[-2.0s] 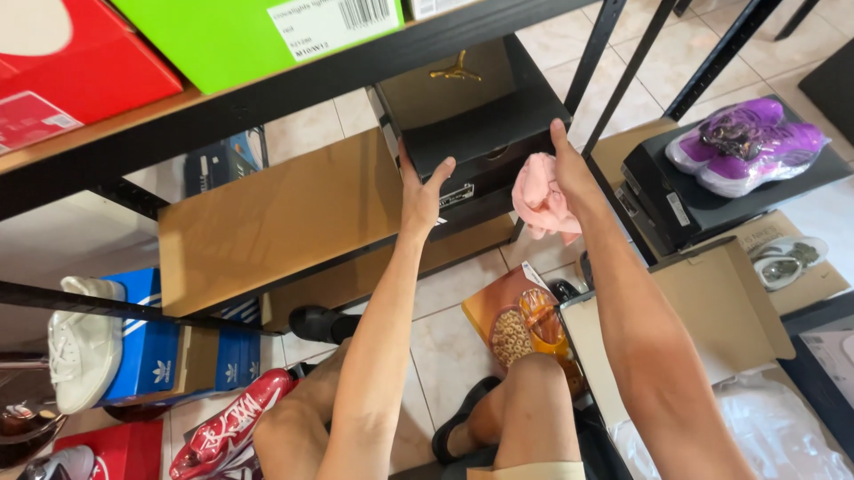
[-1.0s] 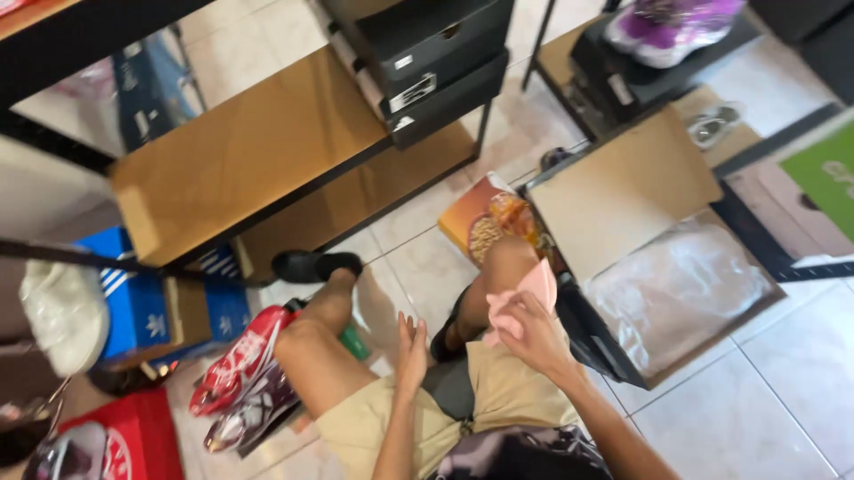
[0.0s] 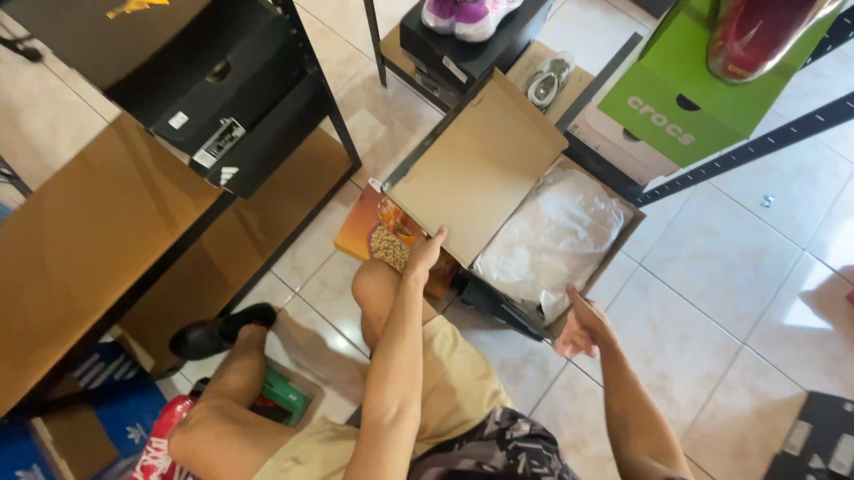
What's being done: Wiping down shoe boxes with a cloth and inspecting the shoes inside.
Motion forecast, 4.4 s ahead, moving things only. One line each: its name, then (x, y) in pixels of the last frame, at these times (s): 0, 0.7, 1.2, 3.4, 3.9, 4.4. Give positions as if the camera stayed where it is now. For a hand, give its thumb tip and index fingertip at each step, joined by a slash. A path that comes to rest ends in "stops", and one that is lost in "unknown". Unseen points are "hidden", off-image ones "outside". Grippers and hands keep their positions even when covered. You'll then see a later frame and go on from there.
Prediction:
pink cloth: (574, 339) (575, 342) (570, 340) (473, 272) (518, 309) (501, 301)
dark grey Adidas shoebox with tissue paper: (514, 211) (492, 208) (407, 194) hidden hidden (296, 424)
black Adidas shoebox with white stripes: (500, 308) (500, 308) (500, 308) (454, 261) (470, 254) (407, 287)
left hand: (451, 222)/(429, 229) (408, 249)/(401, 236) (291, 369)/(285, 337) unknown
right hand: (562, 284)/(576, 305) (576, 290)/(576, 312) (549, 259)/(565, 289) (450, 270)/(447, 248) (515, 285)/(501, 300) (494, 270)/(491, 266)

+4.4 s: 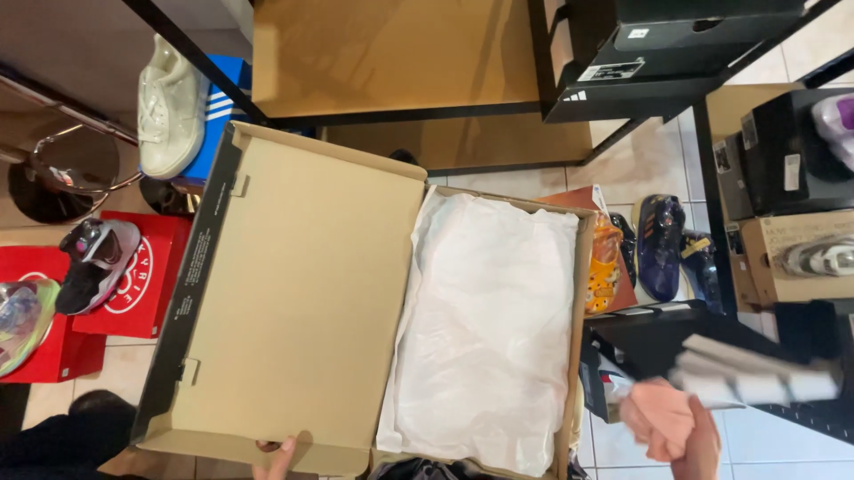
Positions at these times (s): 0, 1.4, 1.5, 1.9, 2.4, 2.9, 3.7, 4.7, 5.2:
pink cloth: (658, 417) (589, 387) (586, 417) (738, 461) (663, 260) (565, 246) (456, 195) (633, 164) (596, 192)
dark grey Adidas shoebox with tissue paper: (394, 317) (436, 273) (452, 276) (488, 285) (507, 290) (505, 288) (520, 299) (537, 301) (532, 303)
black Adidas shoebox with white stripes: (694, 363) (705, 331) stops
left hand: (290, 452)/(280, 430) (306, 344)/(319, 302) (309, 320)/(329, 286) (333, 263)/(350, 241) (361, 284)/(371, 260) (362, 217)/(376, 190) (349, 192)/(361, 156) (409, 181)/(384, 124) (402, 177)/(376, 125)
right hand: (687, 396)/(674, 385) (608, 329)/(612, 308) (613, 369)/(613, 352) (692, 463)/(676, 446) (692, 259)/(669, 228) (563, 278)/(552, 242) (429, 238)/(420, 184) (610, 183)/(633, 155) (583, 215)/(597, 173)

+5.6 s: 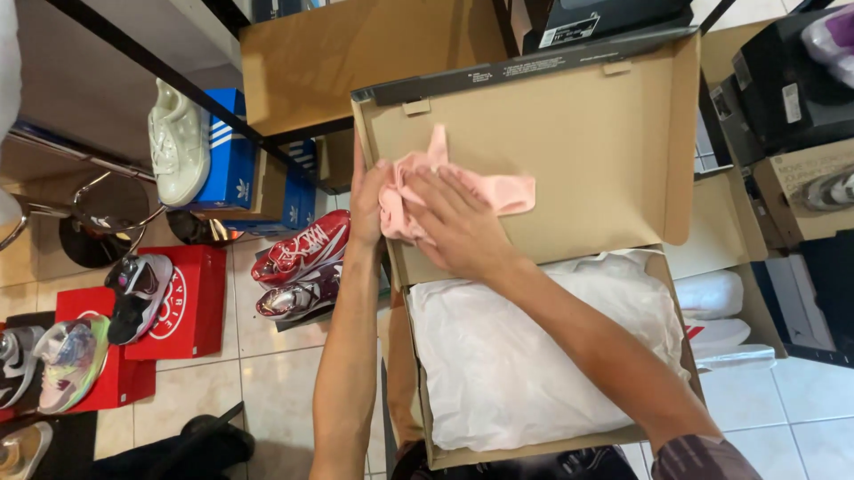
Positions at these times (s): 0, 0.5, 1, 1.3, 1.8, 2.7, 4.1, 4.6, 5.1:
pink cloth: (434, 191) (489, 148) (604, 146) (426, 199) (432, 211) (596, 124) (485, 155) (438, 162) (608, 128)
left hand: (384, 162)/(355, 127) (402, 161)/(375, 123) (388, 159)/(374, 122) (380, 158)/(373, 123) (389, 159)/(373, 125) (389, 164)/(367, 119) (371, 156)/(354, 124) (381, 158)/(375, 122) (394, 161)/(380, 120)
right hand: (421, 229)/(412, 188) (474, 186)/(483, 149) (573, 161)/(585, 144) (417, 247)/(409, 220) (444, 241)/(419, 228) (570, 147)/(604, 96) (480, 196)/(485, 146) (426, 207)/(420, 168) (576, 156)/(597, 119)

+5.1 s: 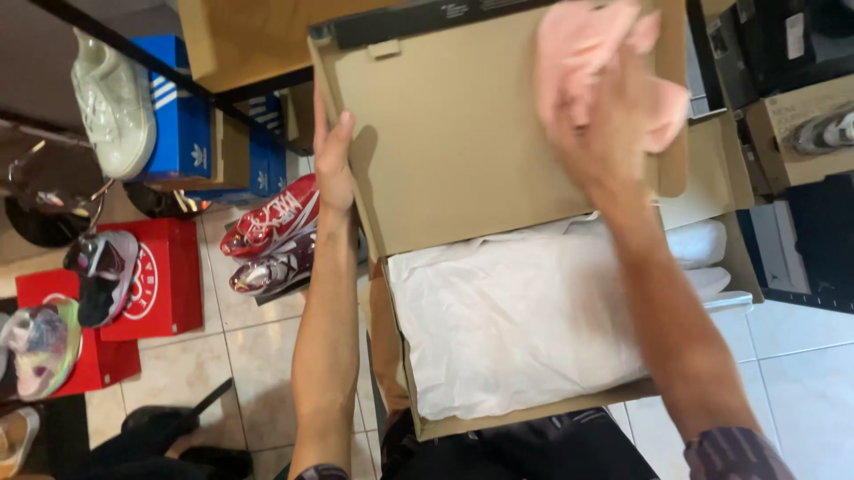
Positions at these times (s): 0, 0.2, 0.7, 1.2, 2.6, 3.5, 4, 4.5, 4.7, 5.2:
pink cloth: (596, 69) (413, 129) (574, 133) (540, 176) (578, 73) (591, 97) (396, 169) (480, 168) (445, 192) (481, 186)
left hand: (352, 122)/(332, 72) (337, 122)/(318, 83) (343, 117)/(319, 74) (331, 115)/(317, 76) (343, 121)/(316, 73) (354, 126)/(323, 74) (333, 125)/(300, 91) (348, 118)/(320, 72) (351, 116)/(324, 73) (331, 128)/(301, 90)
right hand: (559, 104)/(584, 59) (411, 169)/(403, 141) (537, 167)/(543, 131) (542, 206)/(532, 181) (606, 76)/(646, 27) (589, 100)/(600, 59) (398, 177)/(384, 159) (486, 184)/(471, 160) (454, 211)/(434, 198) (470, 200)/(454, 185)

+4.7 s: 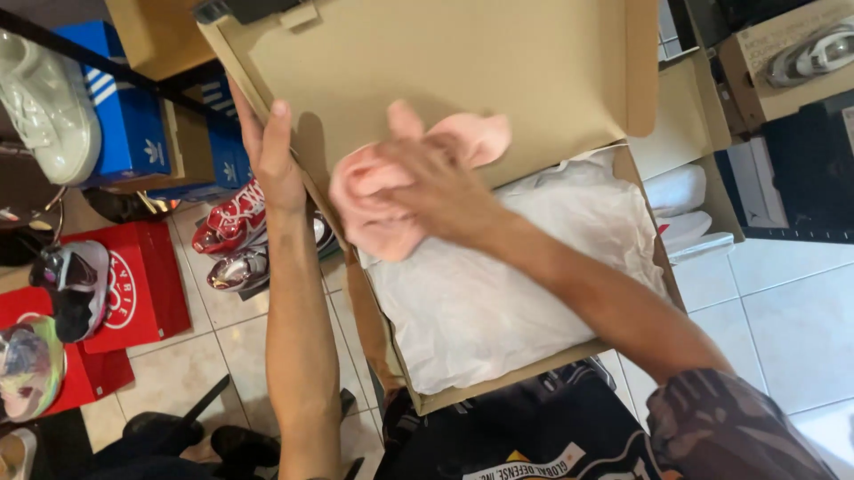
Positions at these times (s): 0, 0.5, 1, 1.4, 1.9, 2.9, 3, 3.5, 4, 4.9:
pink cloth: (400, 180) (435, 169) (550, 136) (356, 155) (465, 73) (362, 192) (419, 173) (356, 156) (366, 87) (510, 107)
dark grey Adidas shoebox with tissue paper: (491, 197) (470, 200) (480, 201) (475, 200) (482, 199) (480, 201) (482, 203) (486, 198) (480, 197) (481, 206)
left hand: (284, 113)/(245, 69) (266, 129)/(225, 92) (282, 112)/(241, 68) (266, 122)/(225, 91) (287, 120)/(240, 67) (276, 121)/(242, 77) (277, 116)/(238, 69) (273, 107)/(225, 65) (268, 112)/(231, 65) (282, 121)/(238, 71)
right hand: (414, 199)/(389, 189) (426, 186)/(407, 172) (549, 141)/(556, 108) (357, 200)/(327, 170) (452, 90)/(462, 45) (373, 227)/(357, 199) (440, 184)/(406, 152) (337, 171)/(301, 131) (357, 109)/(345, 56) (513, 102)/(523, 52)

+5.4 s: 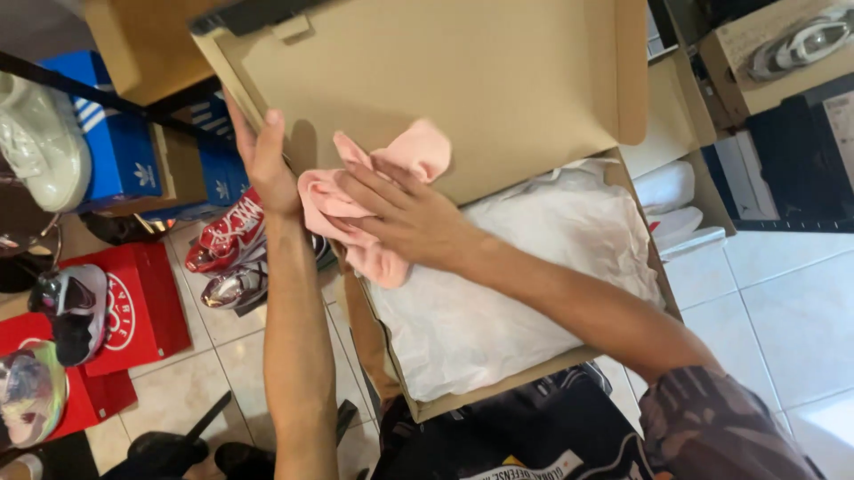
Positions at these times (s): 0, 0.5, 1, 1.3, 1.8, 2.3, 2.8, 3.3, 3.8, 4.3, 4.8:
pink cloth: (360, 193) (727, 218) (697, 225) (683, 204) (335, 268) (448, 178) (497, 204) (342, 299) (387, 175) (527, 214) (365, 306)
dark grey Adidas shoebox with tissue paper: (474, 197) (473, 205) (461, 219) (448, 220) (457, 228) (462, 246) (451, 243) (460, 242) (469, 240) (465, 237) (481, 242)
left hand: (275, 119)/(235, 75) (250, 97)/(207, 49) (226, 312)/(319, 228) (273, 209)/(251, 170) (267, 203)/(308, 187) (285, 205)/(321, 197) (268, 216)/(303, 207) (276, 213)/(306, 207) (283, 198)/(314, 192) (289, 190)/(321, 187) (284, 190)/(319, 188)
right hand: (359, 192)/(333, 176) (771, 192)/(703, 206) (727, 216)/(679, 214) (686, 212)/(670, 192) (344, 332)/(306, 300) (416, 225)/(416, 142) (474, 243)/(463, 180) (361, 343)/(315, 298) (370, 219)/(353, 166) (504, 250)/(514, 173) (379, 349)/(341, 298)

